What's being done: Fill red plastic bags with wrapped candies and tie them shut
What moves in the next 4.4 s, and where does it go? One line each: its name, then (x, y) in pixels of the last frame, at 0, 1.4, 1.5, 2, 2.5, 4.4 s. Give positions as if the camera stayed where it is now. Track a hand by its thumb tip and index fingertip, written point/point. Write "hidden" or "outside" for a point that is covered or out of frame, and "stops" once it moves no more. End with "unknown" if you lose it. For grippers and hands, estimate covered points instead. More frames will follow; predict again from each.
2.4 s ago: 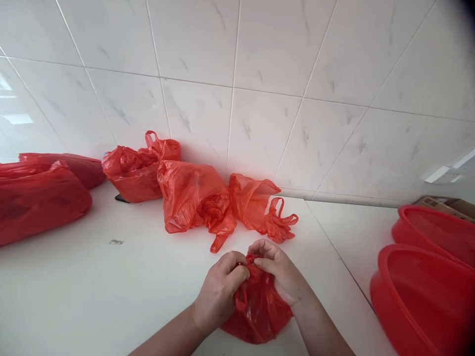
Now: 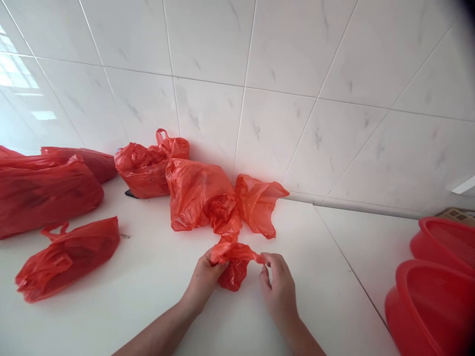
red plastic bag with loop handles: (234, 259) (257, 260) (256, 266) (252, 265) (261, 270) (257, 299)
left hand: (232, 257)/(234, 258) (238, 278)/(243, 276) (236, 279)/(245, 263) (241, 273)/(238, 276) (215, 246)/(223, 256) (235, 291)/(248, 289)
right hand: (265, 271)/(258, 259) (277, 269)/(272, 262) (270, 274)/(264, 270) (280, 267)/(274, 267) (330, 256)/(329, 256) (266, 325)/(264, 270)

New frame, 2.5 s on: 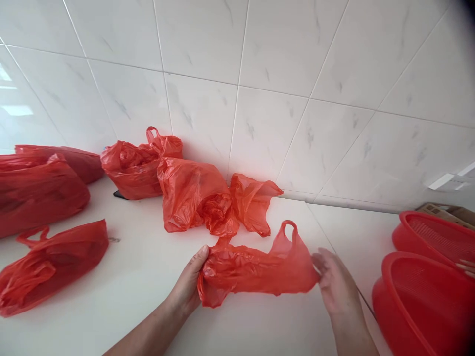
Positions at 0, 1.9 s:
red plastic bag with loop handles: (258, 269) (252, 297)
left hand: (211, 247)/(218, 257) (231, 291)/(245, 288)
right hand: (323, 252)/(321, 252) (262, 322)/(260, 269)

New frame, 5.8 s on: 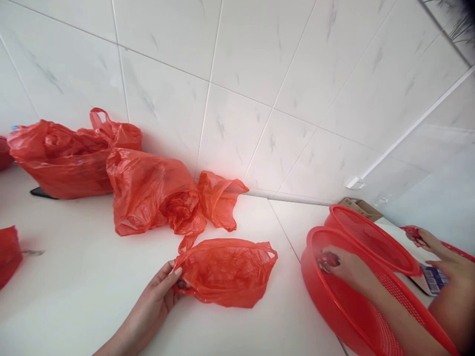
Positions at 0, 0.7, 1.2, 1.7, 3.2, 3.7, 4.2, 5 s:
red plastic bag with loop handles: (225, 272) (221, 269) (223, 266) (224, 266) (220, 256) (219, 272) (221, 278) (204, 304)
handful of wrapped candies: (328, 261) (224, 269) (224, 269) (224, 269) (217, 266) (218, 287) hidden hidden
right hand: (325, 260)/(322, 261) (242, 270)/(239, 240) unknown

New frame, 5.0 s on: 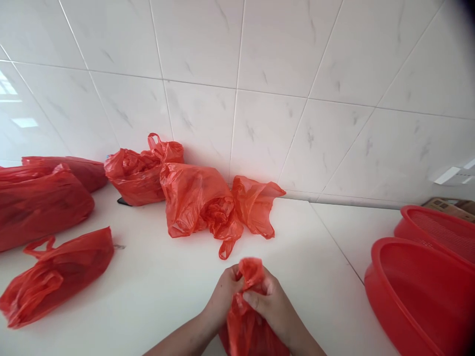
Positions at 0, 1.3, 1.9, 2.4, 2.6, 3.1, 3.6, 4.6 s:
red plastic bag with loop handles: (249, 318) (257, 326) (260, 320) (273, 303) (278, 307) (230, 308) (85, 275) (85, 275)
crumpled thin red plastic bag: (223, 219) (223, 219) (223, 219) (223, 219) (223, 219) (223, 219) (223, 219) (244, 253)
left hand: (257, 285)/(246, 285) (260, 284)/(259, 282) (249, 287)/(258, 288) (268, 338)/outside (278, 345)/(283, 305) (210, 315)/(228, 296) (139, 274)/(130, 251) (234, 272)/(214, 231)
right hand: (242, 292)/(240, 276) (261, 282)/(257, 268) (273, 263)/(265, 269) (293, 254)/(291, 251) (287, 254)/(283, 256) (265, 269)/(269, 282) (263, 265)/(262, 266) (263, 258)/(261, 268)

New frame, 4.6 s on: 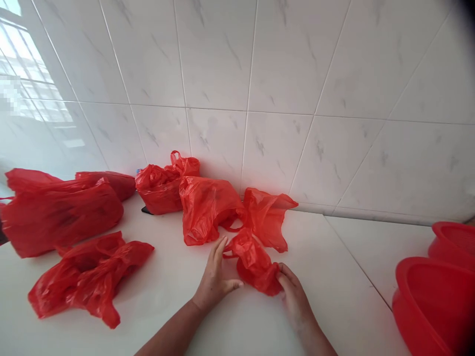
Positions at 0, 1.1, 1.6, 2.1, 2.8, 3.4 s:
crumpled thin red plastic bag: (255, 262) (279, 280) (283, 282) (278, 286) (272, 292) (276, 295)
left hand: (245, 282)/(227, 240) (236, 271)/(246, 268) (225, 281)/(231, 262) unknown
right hand: (275, 270)/(272, 280) (352, 277)/(355, 267) (300, 294)/(294, 282) unknown

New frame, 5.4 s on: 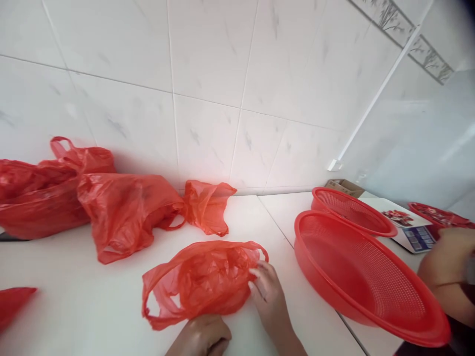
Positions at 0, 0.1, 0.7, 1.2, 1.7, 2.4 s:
crumpled thin red plastic bag: (206, 281) (210, 279) (213, 278) (218, 278) (214, 276) (212, 277)
left hand: (218, 341)/(225, 354) (217, 340)/(225, 352) (208, 334)/(215, 342) (209, 336)/(216, 339) (211, 338)/(217, 342) (202, 336)/(211, 342)
right hand: (255, 281)/(250, 271) (255, 279)/(253, 266) (239, 293)/(241, 275) (239, 293)/(240, 279) (237, 294)/(238, 280) (236, 296)/(238, 281)

